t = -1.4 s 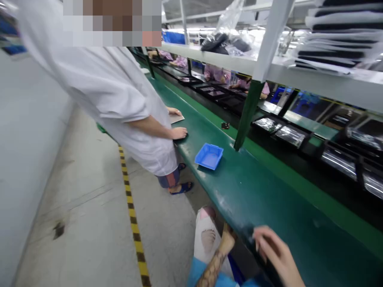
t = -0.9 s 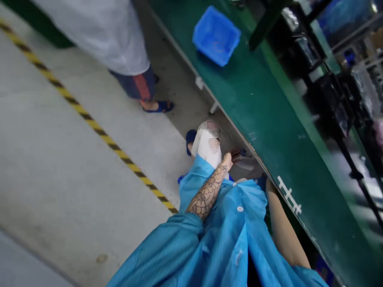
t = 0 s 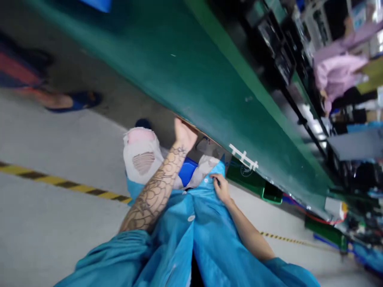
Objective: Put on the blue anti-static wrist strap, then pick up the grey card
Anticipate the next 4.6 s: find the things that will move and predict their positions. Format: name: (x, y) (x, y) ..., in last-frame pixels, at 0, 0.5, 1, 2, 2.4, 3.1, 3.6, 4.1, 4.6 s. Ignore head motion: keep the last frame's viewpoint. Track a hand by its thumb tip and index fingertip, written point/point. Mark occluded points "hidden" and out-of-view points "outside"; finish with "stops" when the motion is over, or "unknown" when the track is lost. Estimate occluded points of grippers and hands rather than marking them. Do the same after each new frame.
blue anti-static wrist strap with coiled cord: hidden hidden (223, 164) (235, 176) (237, 177) (226, 165) (204, 149) (184, 182) (224, 169)
left hand: (174, 107)/(196, 108) (216, 135)/(216, 138) (225, 158)/(224, 157) (222, 174)/(218, 174) (239, 181)/(236, 180) (217, 151)/(210, 154) (202, 122)/(189, 129) (188, 130)/(195, 134) (208, 143)/(206, 136)

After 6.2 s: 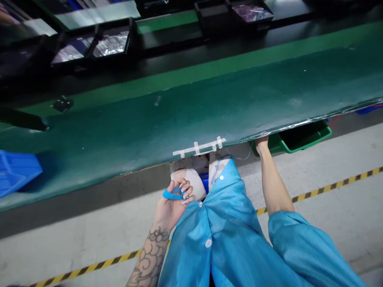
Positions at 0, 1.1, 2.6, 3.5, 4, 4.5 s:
blue anti-static wrist strap with coiled cord: (173, 195) (172, 180) (169, 182) (176, 181) (163, 166) (69, 188)
left hand: (177, 181)/(182, 185) (174, 167)/(177, 173) (170, 169)/(175, 177) (172, 176)/(176, 166) (150, 160)/(167, 168) (62, 196)/(78, 179)
right hand: (258, 126)/(257, 132) (264, 154)/(263, 158) (199, 170)/(200, 177) (179, 191)/(178, 177) unknown

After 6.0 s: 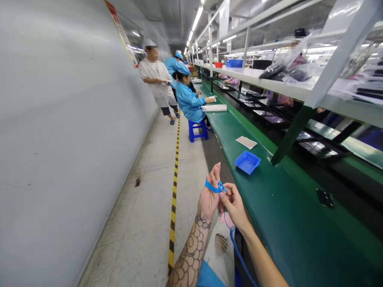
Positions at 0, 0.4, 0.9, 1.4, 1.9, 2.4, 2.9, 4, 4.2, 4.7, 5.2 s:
blue anti-static wrist strap with coiled cord: (215, 187) (225, 206) (231, 226) (232, 228) (236, 225) (235, 218) (237, 217) (229, 195) (224, 197) (231, 208) (265, 234)
left hand: (211, 179)/(213, 167) (218, 192)/(221, 178) (219, 203)/(224, 188) (220, 204)/(223, 190) (224, 203)/(227, 189) (231, 202)/(232, 187) (233, 205)/(233, 189) (237, 180)/(229, 161) (233, 163)/(235, 164) (231, 166)/(238, 172) (287, 186)/(290, 194)
right hand: (221, 193)/(223, 186) (233, 211)/(231, 212) (244, 228)/(241, 232) (241, 240)/(240, 226) (237, 241)/(240, 223) (241, 230)/(244, 220) (247, 230)/(245, 220) (230, 207)/(227, 210) (226, 209)/(225, 209) (232, 218)/(237, 207) (280, 250)/(274, 244)

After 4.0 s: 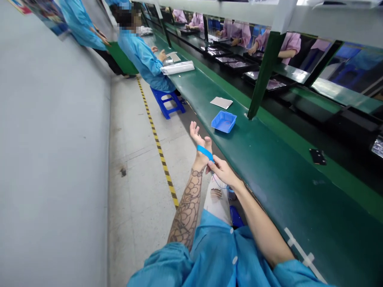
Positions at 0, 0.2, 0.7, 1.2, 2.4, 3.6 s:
blue anti-static wrist strap with coiled cord: (205, 152) (202, 156) (210, 163) (241, 174) (261, 194) (270, 178)
left hand: (207, 136)/(199, 121) (202, 120)/(207, 123) (201, 125)/(210, 129) (255, 128)/(259, 135) (293, 153)/(294, 161) (294, 143)/(295, 150)
right hand: (208, 163)/(208, 167) (204, 165)/(205, 166) (211, 171)/(215, 161) (253, 181)/(250, 179) (271, 203)/(266, 204) (281, 184)/(274, 194)

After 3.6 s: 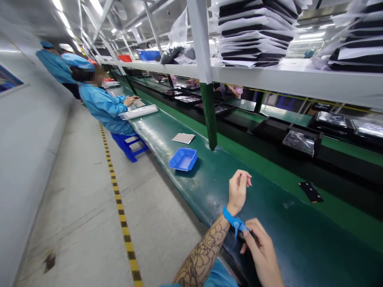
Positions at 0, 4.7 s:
blue anti-static wrist strap with coiled cord: (234, 221) (225, 192)
left hand: (247, 171)/(252, 178) (239, 165)/(240, 168)

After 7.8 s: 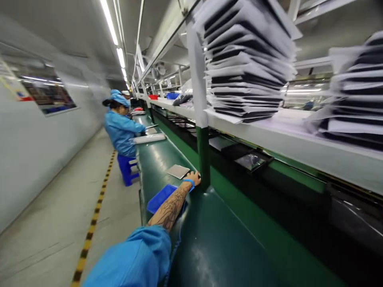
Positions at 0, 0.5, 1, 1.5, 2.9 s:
blue anti-static wrist strap with coiled cord: hidden hidden (148, 183) outside outside
grey card with white edge: (178, 171) (180, 170) (183, 169) (269, 266) outside

